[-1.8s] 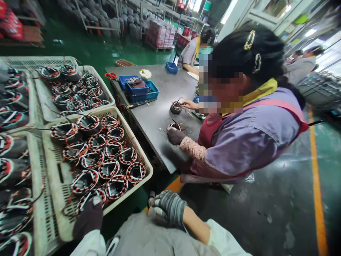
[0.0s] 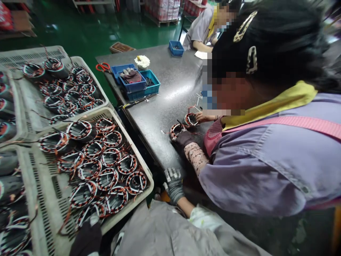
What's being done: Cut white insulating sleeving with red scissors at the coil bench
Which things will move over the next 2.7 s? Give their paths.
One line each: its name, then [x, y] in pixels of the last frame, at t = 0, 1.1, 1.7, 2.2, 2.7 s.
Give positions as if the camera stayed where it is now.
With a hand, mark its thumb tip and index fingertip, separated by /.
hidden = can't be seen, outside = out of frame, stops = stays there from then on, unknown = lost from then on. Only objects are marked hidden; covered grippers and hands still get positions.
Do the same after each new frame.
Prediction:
left hand: [95, 218]/[92, 222] [107, 196]/[102, 204] unknown
right hand: [163, 183]/[164, 171] [169, 160]/[171, 151] unknown

